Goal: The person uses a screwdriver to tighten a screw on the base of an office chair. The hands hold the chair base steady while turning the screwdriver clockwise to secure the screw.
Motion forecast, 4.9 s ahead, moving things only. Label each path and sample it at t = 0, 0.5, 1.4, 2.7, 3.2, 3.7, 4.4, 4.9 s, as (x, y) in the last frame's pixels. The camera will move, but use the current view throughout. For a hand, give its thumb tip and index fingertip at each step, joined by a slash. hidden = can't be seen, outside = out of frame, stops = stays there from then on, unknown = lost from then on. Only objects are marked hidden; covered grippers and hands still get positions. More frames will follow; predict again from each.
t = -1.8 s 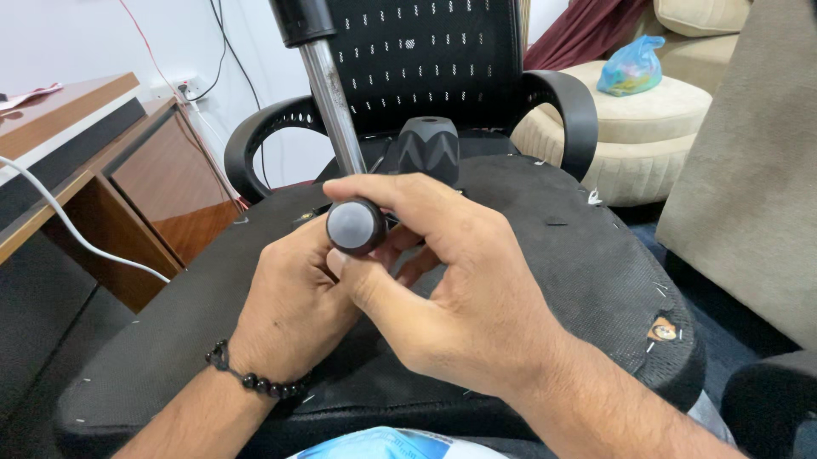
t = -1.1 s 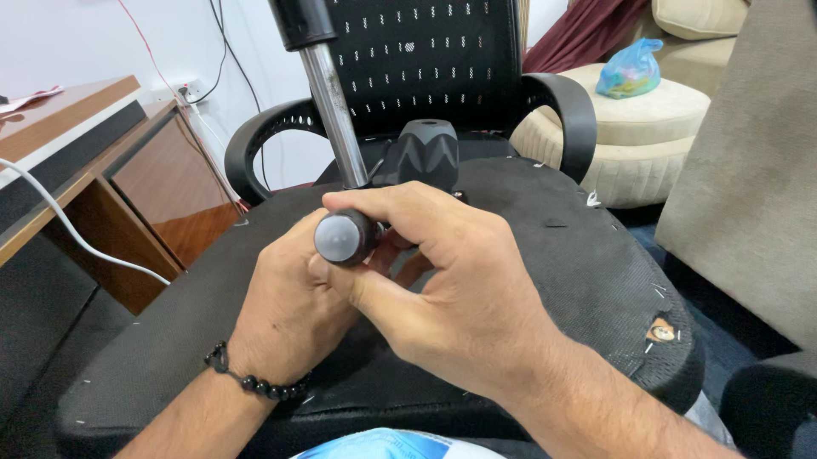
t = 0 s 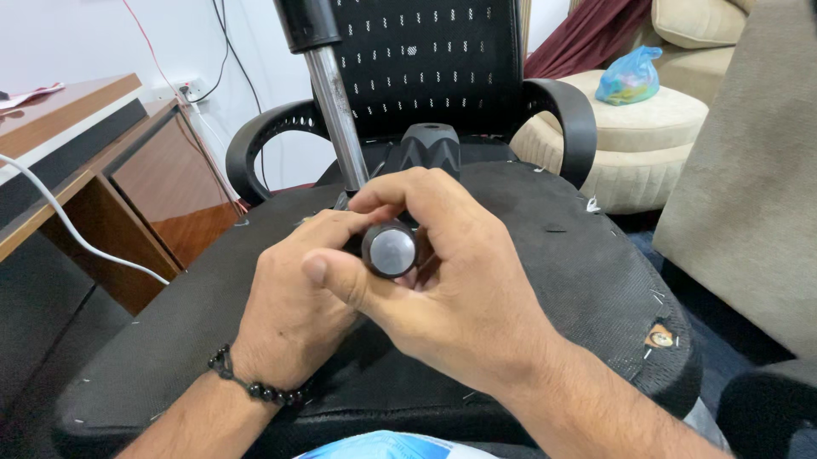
black and red screwdriver with silver cap: (391, 251) (402, 242) (391, 213) (353, 239) (342, 222) (321, 178) (408, 162) (429, 178)
left hand: (400, 263)/(385, 217) (404, 269)/(386, 208) (384, 255)/(380, 227) (384, 260)/(376, 236) (377, 254)/(374, 237) (354, 241)/(354, 232) (411, 215)/(393, 206) (406, 221)/(382, 194)
right hand: (319, 270)/(361, 215) (330, 250)/(393, 230) (355, 233)/(382, 190) (337, 274)/(344, 210) (343, 266)/(345, 205) (271, 207)/(354, 191) (337, 165)/(405, 163) (343, 167)/(416, 178)

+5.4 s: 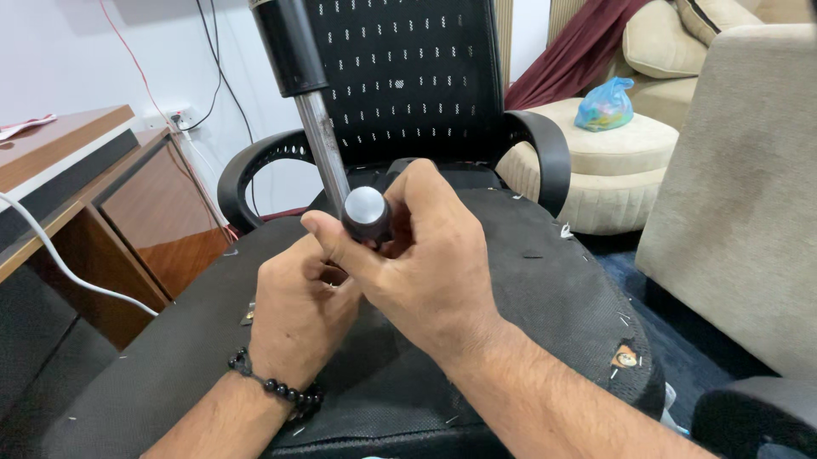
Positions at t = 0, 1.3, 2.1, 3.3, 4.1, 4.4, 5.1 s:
black and red screwdriver with silver cap: (368, 219) (377, 214) (352, 225) (384, 209) (359, 203) (384, 218) (392, 224)
left hand: (378, 254)/(371, 234) (375, 265)/(370, 280) (371, 265)/(359, 288) (384, 263)/(379, 262) (375, 262)/(369, 260) (376, 266)/(366, 268) (371, 263)/(365, 266)
right hand: (312, 221)/(380, 220) (335, 229)/(360, 190) (332, 255)/(329, 210) (335, 225)/(370, 200) (328, 224)/(375, 209) (325, 227)/(379, 233) (328, 227)/(394, 235)

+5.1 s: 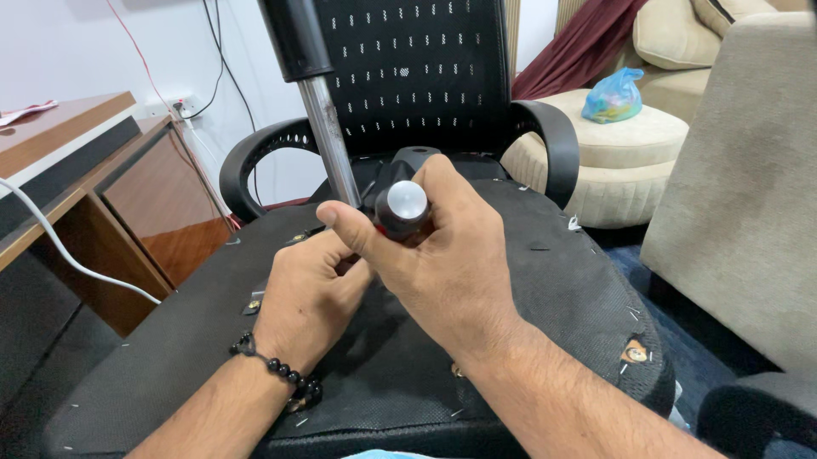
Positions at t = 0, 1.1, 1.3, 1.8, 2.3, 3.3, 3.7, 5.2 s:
black and red screwdriver with silver cap: (401, 213) (356, 213) (365, 229) (377, 223) (366, 213) (354, 199) (377, 216) (359, 207)
left hand: (378, 253)/(371, 256) (386, 267)/(379, 263) (391, 272)/(385, 269) (369, 257)/(361, 269) (381, 261)/(371, 272) (391, 262)/(381, 244) (388, 257)/(384, 255) (384, 252)/(376, 245)
right hand: (336, 215)/(402, 224) (312, 232)/(357, 206) (310, 245)/(357, 200) (315, 235)/(386, 230) (320, 230)/(370, 217) (329, 232)/(356, 207) (334, 230)/(365, 202) (322, 230)/(367, 191)

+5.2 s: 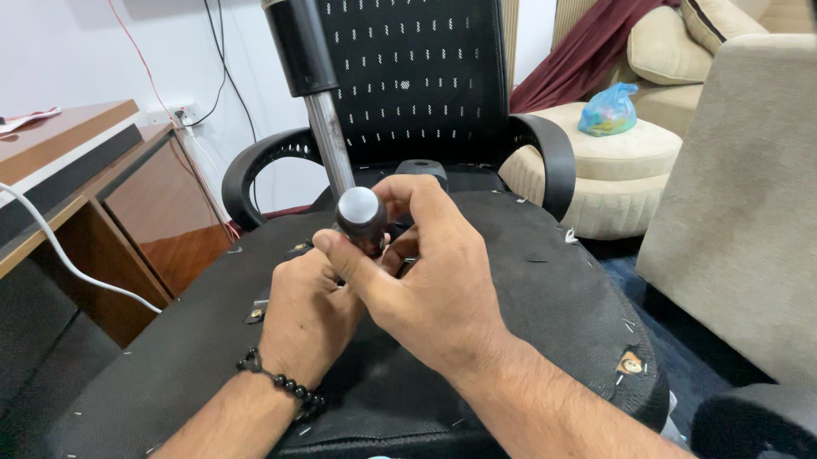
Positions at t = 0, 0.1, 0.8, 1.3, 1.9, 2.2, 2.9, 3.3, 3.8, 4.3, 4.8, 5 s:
black and red screwdriver with silver cap: (363, 219) (376, 225) (392, 226) (399, 229) (376, 209) (378, 206) (364, 232) (358, 222) (374, 218) (374, 214) (370, 246) (347, 261)
left hand: (385, 261)/(377, 254) (383, 261)/(378, 266) (386, 269)/(380, 237) (385, 264)/(377, 234) (384, 253)/(372, 234) (389, 253)/(376, 238) (383, 271)/(379, 276) (384, 256)/(366, 242) (390, 253)/(372, 231) (392, 267)/(379, 240) (393, 278)/(387, 275) (386, 282)/(382, 284)
right hand: (327, 242)/(370, 204) (338, 244)/(356, 194) (334, 227)/(398, 231) (337, 223)/(389, 221) (346, 237)/(375, 198) (349, 231)/(363, 203) (321, 246)/(363, 231) (331, 252)/(354, 213) (352, 253)/(366, 198) (343, 238)/(365, 203) (341, 263)/(352, 219) (331, 289)/(330, 232)

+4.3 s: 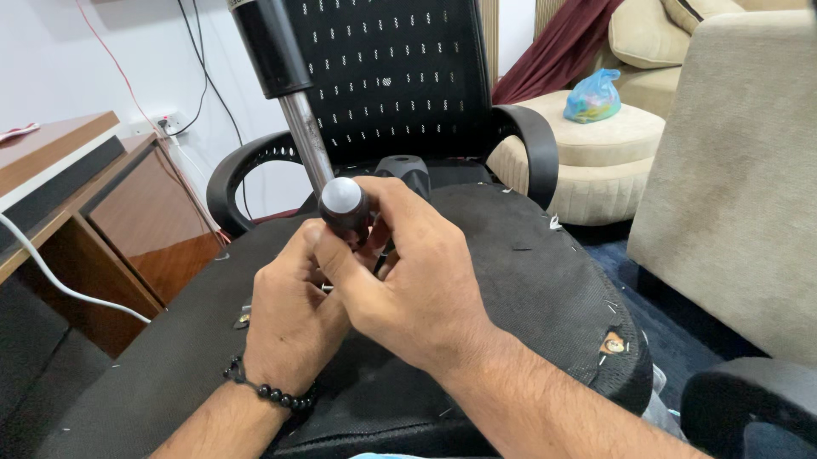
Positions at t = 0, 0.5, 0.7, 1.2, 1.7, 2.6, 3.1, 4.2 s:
black and red screwdriver with silver cap: (347, 212) (344, 244) (319, 260) (349, 231) (370, 203) (341, 222) (344, 208) (380, 216)
left hand: (374, 265)/(359, 238) (375, 275)/(369, 273) (370, 280)/(365, 282) (375, 251)/(353, 239) (369, 251)/(352, 226) (368, 254)/(354, 223) (373, 249)/(361, 225) (384, 269)/(301, 196)
right hand: (315, 237)/(338, 201) (315, 262)/(325, 217) (304, 289)/(300, 232) (308, 250)/(339, 214) (332, 229)/(366, 196) (313, 251)/(351, 222) (322, 251)/(347, 186) (324, 228)/(391, 224)

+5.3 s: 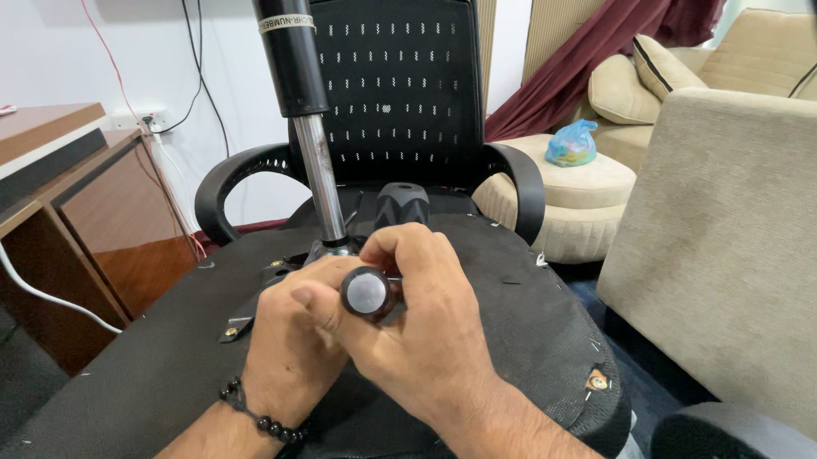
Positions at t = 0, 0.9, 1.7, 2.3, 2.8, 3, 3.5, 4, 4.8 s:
black and red screwdriver with silver cap: (369, 293) (364, 243) (340, 259) (380, 247) (378, 249) (364, 259) (370, 262) (369, 261) (361, 255)
left hand: (383, 288)/(381, 273) (383, 280)/(376, 256) (362, 273)/(348, 254) (381, 279)/(356, 234) (386, 279)/(364, 235) (382, 287)/(352, 245) (388, 283)/(361, 248) (383, 277)/(358, 238) (380, 291)/(357, 245)
right hand: (309, 293)/(368, 259) (342, 271)/(371, 218) (326, 290)/(345, 227) (341, 278)/(374, 221) (350, 286)/(378, 226) (331, 275)/(374, 252) (326, 275)/(382, 251) (329, 277)/(382, 235) (328, 272)/(374, 246)

